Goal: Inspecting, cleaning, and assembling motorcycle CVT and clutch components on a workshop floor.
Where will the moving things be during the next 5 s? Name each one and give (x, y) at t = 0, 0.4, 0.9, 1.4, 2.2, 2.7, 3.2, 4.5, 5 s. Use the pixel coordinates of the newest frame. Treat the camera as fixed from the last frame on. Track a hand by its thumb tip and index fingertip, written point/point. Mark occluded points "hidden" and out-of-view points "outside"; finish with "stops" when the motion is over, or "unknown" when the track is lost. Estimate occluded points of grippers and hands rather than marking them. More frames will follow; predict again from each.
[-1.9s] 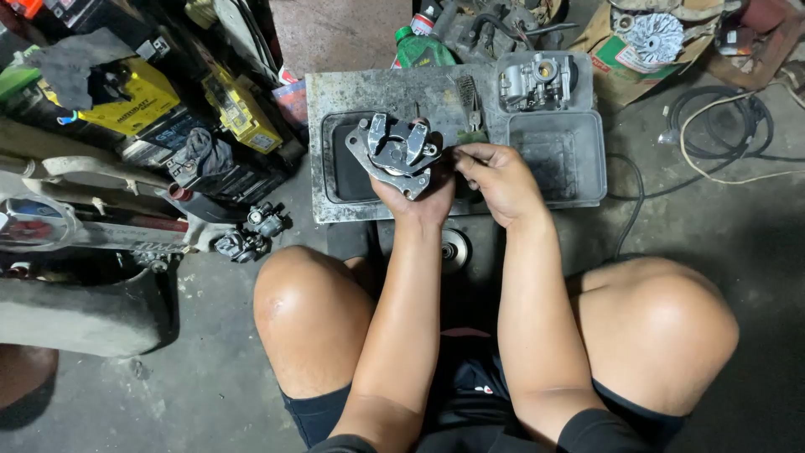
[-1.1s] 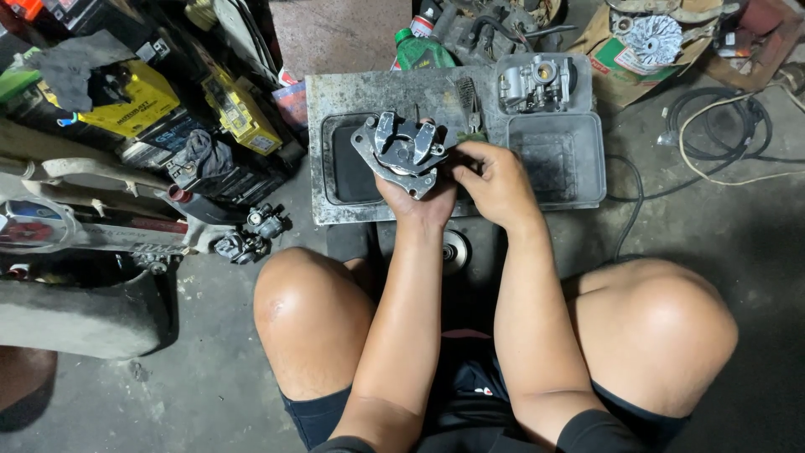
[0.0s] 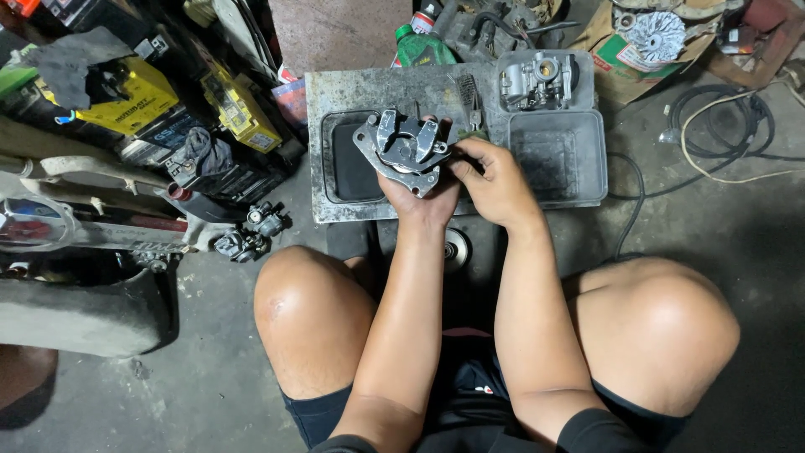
metal brake caliper with bracket: (402, 151) (404, 150) (406, 150) (410, 149) (415, 149) (417, 143) (419, 139) (429, 137) (430, 137)
right hand: (452, 164)/(443, 162) (453, 166)/(450, 148) (449, 166)/(453, 146) (457, 165)/(461, 144) (462, 164)/(472, 141) (460, 161)/(471, 139) (461, 151)/(475, 132) (465, 153)/(461, 124) (464, 155)/(467, 125)

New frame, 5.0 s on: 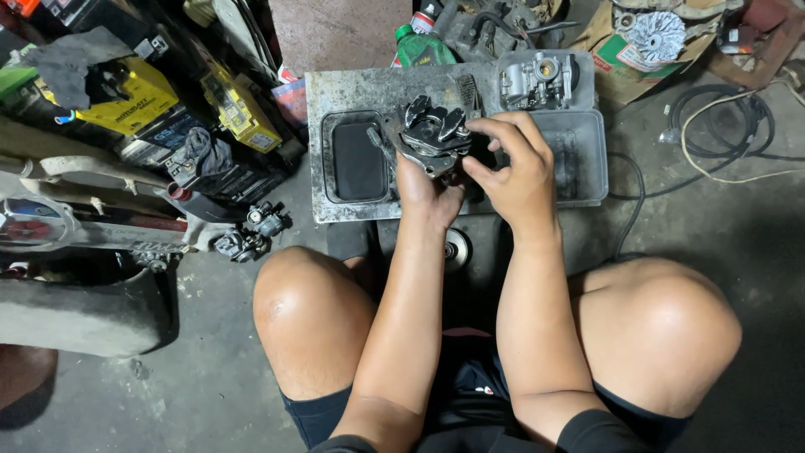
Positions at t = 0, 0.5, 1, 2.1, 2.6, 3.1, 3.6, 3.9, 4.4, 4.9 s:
small metal retaining pin: hidden hidden hidden hidden (484, 140) (462, 148) stops
right hand: (464, 155)/(467, 124) (488, 143)/(495, 129) (546, 158)/(548, 152) (539, 153)/(542, 154) (483, 144)/(497, 123) (465, 159)/(471, 143) (467, 154)/(472, 143) stops

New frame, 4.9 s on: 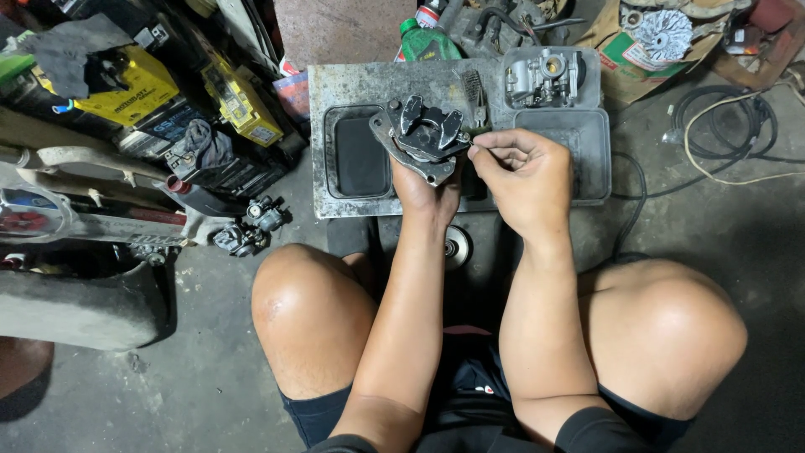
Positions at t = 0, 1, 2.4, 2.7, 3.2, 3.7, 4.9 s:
right hand: (477, 153)/(479, 143) (463, 145)/(472, 135) (466, 143)/(472, 128) (472, 141)/(475, 127) (466, 145)/(471, 133) (475, 140)/(476, 143) (470, 154)/(489, 166)

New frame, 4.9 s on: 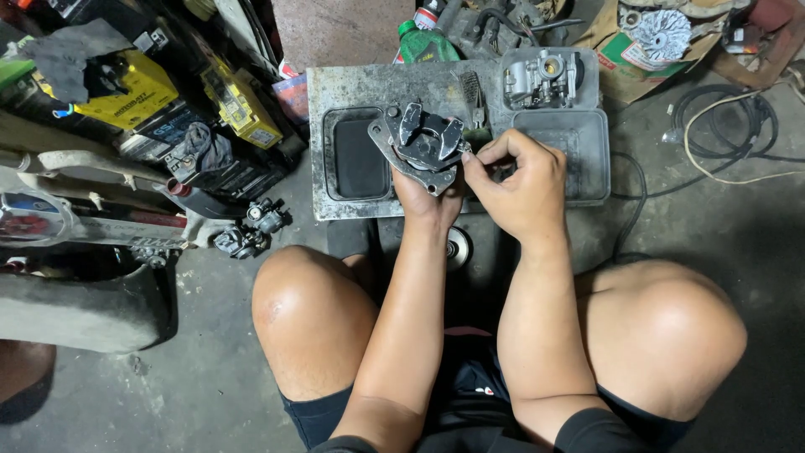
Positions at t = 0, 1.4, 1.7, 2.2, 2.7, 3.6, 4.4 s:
metal brake caliper with bracket: (420, 147) (420, 149) (423, 149) (422, 149) (421, 150) (429, 142) (436, 141)
left hand: (382, 128)/(417, 113) (380, 131)/(417, 112) (380, 132)/(418, 113) (377, 133)/(417, 114) (375, 132)/(415, 112) (365, 140)/(411, 111) (377, 135)/(426, 113)
right hand: (468, 155)/(487, 167) (476, 160)/(472, 169) (478, 162)/(473, 176) (471, 159)/(470, 178) (487, 146)/(482, 165) (497, 138)/(489, 139) (484, 149)/(480, 148)

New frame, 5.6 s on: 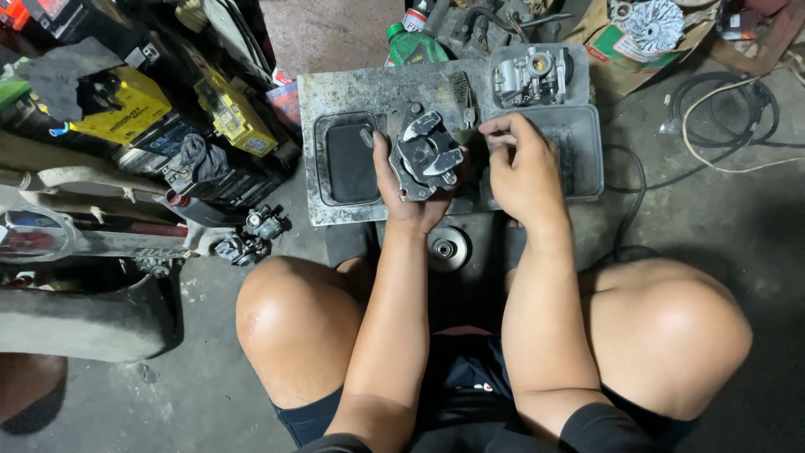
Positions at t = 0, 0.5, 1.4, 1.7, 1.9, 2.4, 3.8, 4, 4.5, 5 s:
metal brake caliper with bracket: (425, 156) (456, 159) (463, 151) (471, 150) (478, 150) (483, 143) (438, 158) (447, 158) (410, 159) (396, 160)
left hand: (369, 131)/(424, 120) (398, 136)/(448, 126) (419, 128)/(456, 121) (430, 119)/(452, 112) (441, 115)/(454, 103) (495, 148)/(457, 96) (395, 147)/(446, 107) (405, 151)/(440, 117) (363, 165)/(403, 110) (349, 168)/(378, 114)
right hand: (505, 146)/(482, 133) (490, 137)/(486, 131) (478, 139)/(492, 119) (493, 131)/(493, 116) (506, 129)/(499, 115) (510, 123)/(504, 106) (463, 152)/(473, 131) (444, 170)/(453, 121) (405, 201)/(437, 109) (392, 180)/(421, 115)

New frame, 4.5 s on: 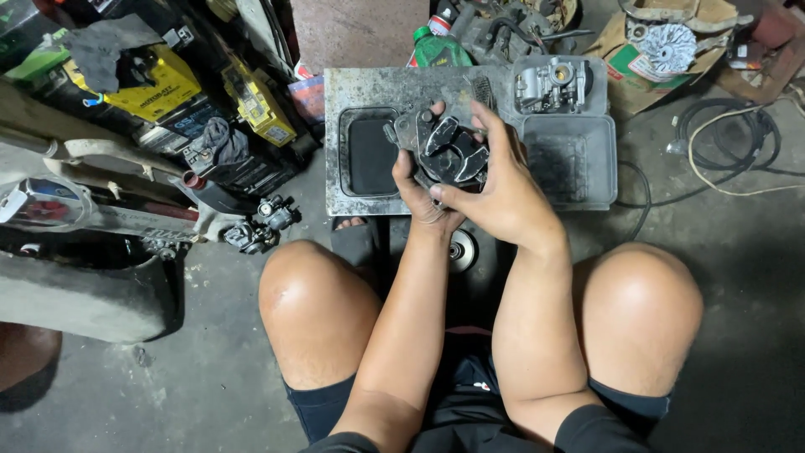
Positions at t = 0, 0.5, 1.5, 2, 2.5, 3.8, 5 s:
metal brake caliper with bracket: (443, 151) (429, 151) (423, 143) (436, 159) (469, 155) (476, 158) (536, 150)
left hand: (396, 152)/(439, 104) (382, 155)/(413, 106) (389, 148)/(419, 126) (383, 147)/(442, 117) (409, 144)/(457, 113) (419, 139)/(460, 119) (517, 147)/(521, 101)
right hand: (435, 191)/(475, 104) (424, 169)/(457, 109) (445, 193)/(446, 171) (503, 144)/(502, 129) (474, 166)/(507, 107) (476, 165)/(494, 131) (567, 128)/(555, 118)

